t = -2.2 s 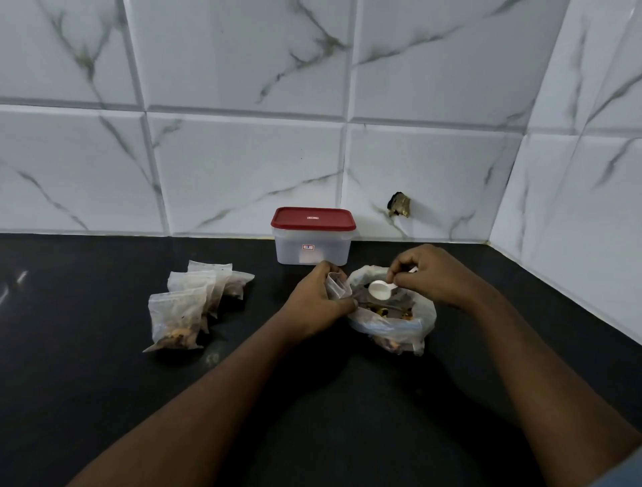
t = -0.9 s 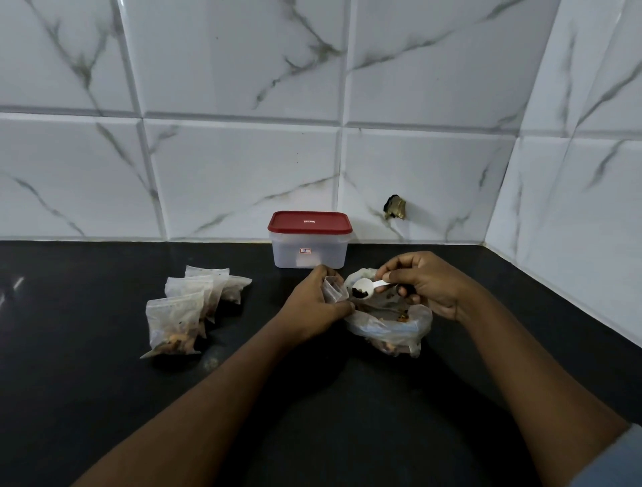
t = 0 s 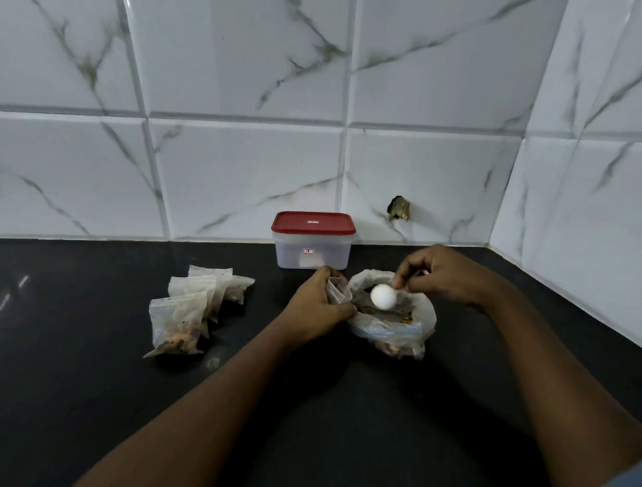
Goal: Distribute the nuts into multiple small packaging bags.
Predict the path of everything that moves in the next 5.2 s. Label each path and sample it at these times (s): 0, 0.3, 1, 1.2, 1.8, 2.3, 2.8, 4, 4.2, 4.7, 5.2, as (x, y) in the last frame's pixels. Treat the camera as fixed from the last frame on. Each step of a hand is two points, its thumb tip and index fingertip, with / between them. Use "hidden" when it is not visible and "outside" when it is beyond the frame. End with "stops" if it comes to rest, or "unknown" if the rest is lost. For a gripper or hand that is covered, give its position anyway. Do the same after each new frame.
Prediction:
small white plastic spoon: (386, 294) (387, 297) (399, 317) (389, 298) (402, 306) (385, 294) (398, 292) (373, 275) (343, 283) (391, 291) (380, 295)
right hand: (407, 288)/(395, 287) (407, 289)/(392, 291) (414, 305)/(402, 312) (413, 285)/(396, 292) (421, 292)/(406, 300) (398, 286)/(389, 290) (403, 279)/(396, 285) (393, 274)/(384, 271) (370, 293)/(357, 286) (404, 288)/(392, 288) (392, 290)/(383, 291)

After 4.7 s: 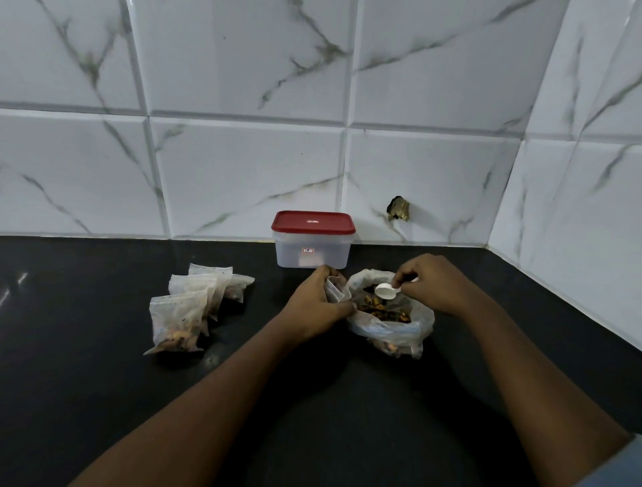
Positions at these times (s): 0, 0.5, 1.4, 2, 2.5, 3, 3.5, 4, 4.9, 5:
small white plastic spoon: (389, 290) (378, 294) (371, 300) (372, 293) (351, 281) (375, 265) (425, 298) stops
small clear zip bag of nuts: (337, 290) (337, 290) (337, 290) (336, 291) (336, 292) (334, 286) (326, 298) (318, 290) (319, 295) (319, 321)
left hand: (354, 304)/(347, 279) (355, 304)/(346, 279) (356, 303)/(347, 278) (356, 303)/(347, 279) (354, 303)/(347, 279) (358, 294)/(345, 275) (355, 265)/(340, 281) (276, 234)/(314, 266) (258, 230)/(304, 265) (254, 242)/(306, 279)
right hand: (402, 287)/(390, 288) (390, 289)/(381, 290) (386, 295)/(374, 296) (389, 287)/(380, 288) (373, 279)/(362, 275) (392, 270)/(382, 263) (368, 296)/(363, 276) (336, 285)/(330, 284) (336, 280)/(324, 281) (332, 305)/(320, 309)

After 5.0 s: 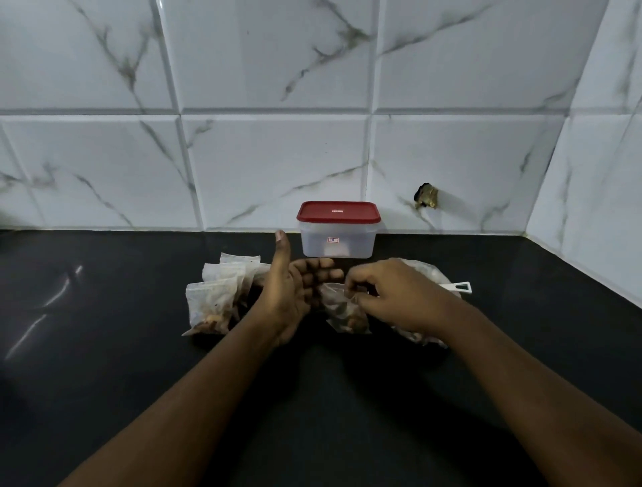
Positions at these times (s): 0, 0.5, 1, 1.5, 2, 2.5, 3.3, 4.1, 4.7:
small clear zip bag of nuts: (344, 307) (342, 276) (338, 272) (341, 275) (344, 276) (344, 274) (339, 278) (334, 277) (217, 326)
left hand: (280, 230)/(331, 267) (340, 263)/(344, 261) (335, 253)/(340, 256) (337, 253)/(344, 255) (340, 253)/(347, 255) (325, 251)/(337, 256) (337, 254)/(342, 262) (327, 251)/(332, 255) (207, 293)/(212, 288)
right hand: (357, 292)/(345, 295) (344, 263)/(350, 252) (361, 249)/(359, 253) (356, 253)/(354, 257) (356, 251)/(357, 259) (357, 249)/(358, 258) (351, 255)/(348, 257) (352, 255)/(366, 268) (399, 246)/(394, 217)

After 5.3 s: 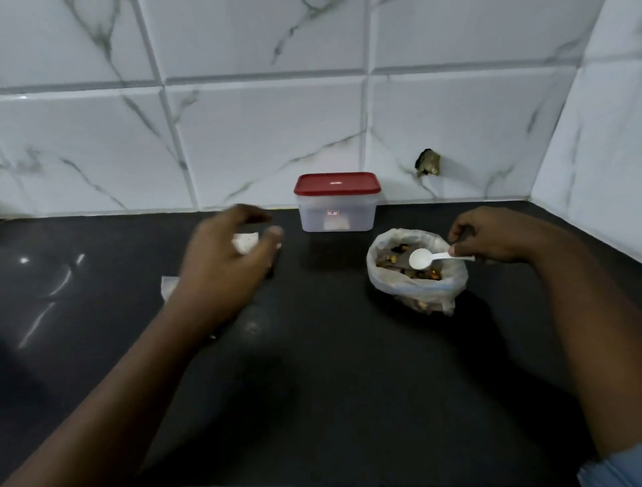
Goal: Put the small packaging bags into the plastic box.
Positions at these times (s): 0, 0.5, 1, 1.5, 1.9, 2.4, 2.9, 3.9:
small white plastic spoon: (429, 258) (412, 251) (401, 224) (413, 199) (408, 207) stops
large blue-zip bag of nuts: (416, 273) (416, 272) (391, 265) (368, 258) (369, 258) (370, 259) (370, 259) (384, 266)
left hand: (277, 227)/(273, 216) (372, 249)/(372, 243) (340, 243)/(350, 238) (322, 238)/(331, 236) (321, 237)/(330, 235) (322, 239)/(331, 236) (323, 239)/(332, 235) (355, 239)/(340, 280)
right hand: (451, 253)/(452, 245) (436, 253)/(431, 252) (430, 239)/(420, 233) (420, 211)/(419, 206) (409, 222)/(410, 224) (409, 222)/(410, 221) (410, 223)/(411, 221) (401, 227)/(402, 239)

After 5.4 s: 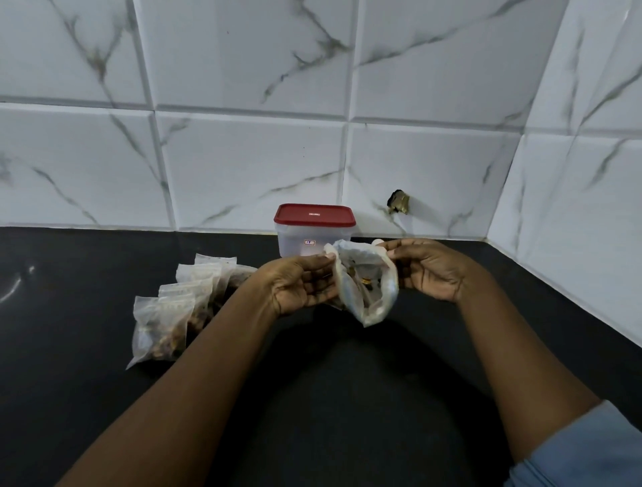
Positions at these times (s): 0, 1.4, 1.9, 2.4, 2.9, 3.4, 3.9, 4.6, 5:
large blue-zip bag of nuts: (361, 282) (362, 280) (360, 274) (357, 272) (361, 264) (362, 270) (356, 262) stops
left hand: (339, 265)/(339, 264) (315, 268)/(304, 251) (336, 254)/(340, 253) (297, 262)/(303, 250) (321, 247)/(318, 242) (346, 248)/(349, 246) (285, 241)/(278, 243) (340, 230)/(345, 223) (288, 239)/(288, 233)
right hand: (387, 260)/(374, 254) (413, 263)/(411, 257) (403, 246)/(384, 241) (409, 256)/(404, 247) (415, 234)/(413, 224) (373, 250)/(363, 232) (424, 223)/(418, 217) (370, 226)/(354, 219) (410, 225)/(407, 215)

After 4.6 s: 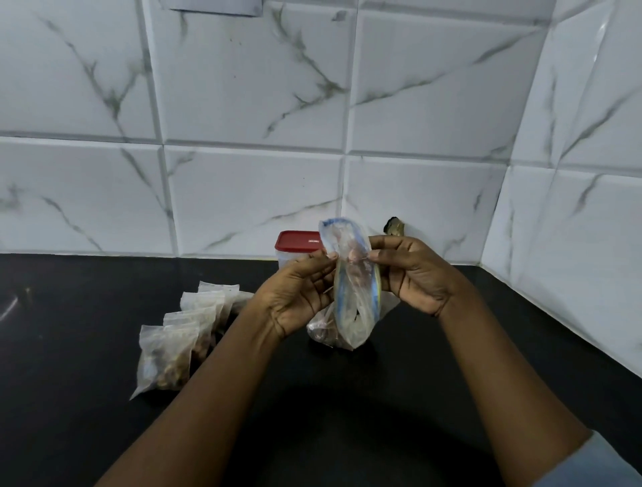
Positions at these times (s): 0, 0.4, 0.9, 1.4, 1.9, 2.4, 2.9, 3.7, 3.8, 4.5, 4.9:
large blue-zip bag of nuts: (351, 289) (352, 291) (357, 290) (361, 298) (367, 324) (368, 330) (358, 307) (364, 305) (363, 304) (373, 298) (367, 302)
left hand: (340, 261)/(345, 254) (290, 267)/(291, 262) (326, 247)/(324, 247) (303, 278)/(302, 265) (294, 264)/(300, 257) (304, 253)/(311, 245) (281, 222)/(302, 217) (271, 227)/(282, 218) (274, 227)/(277, 216) (281, 217)/(290, 211) (282, 203)/(281, 205)
right hand: (368, 257)/(353, 250) (406, 254)/(403, 245) (390, 241)/(388, 237) (435, 254)/(418, 245) (454, 251)/(439, 250) (436, 255)/(424, 248) (453, 231)/(437, 231) (466, 221)/(454, 214) (465, 223)/(455, 214) (474, 205)/(461, 202) (458, 212)/(453, 199)

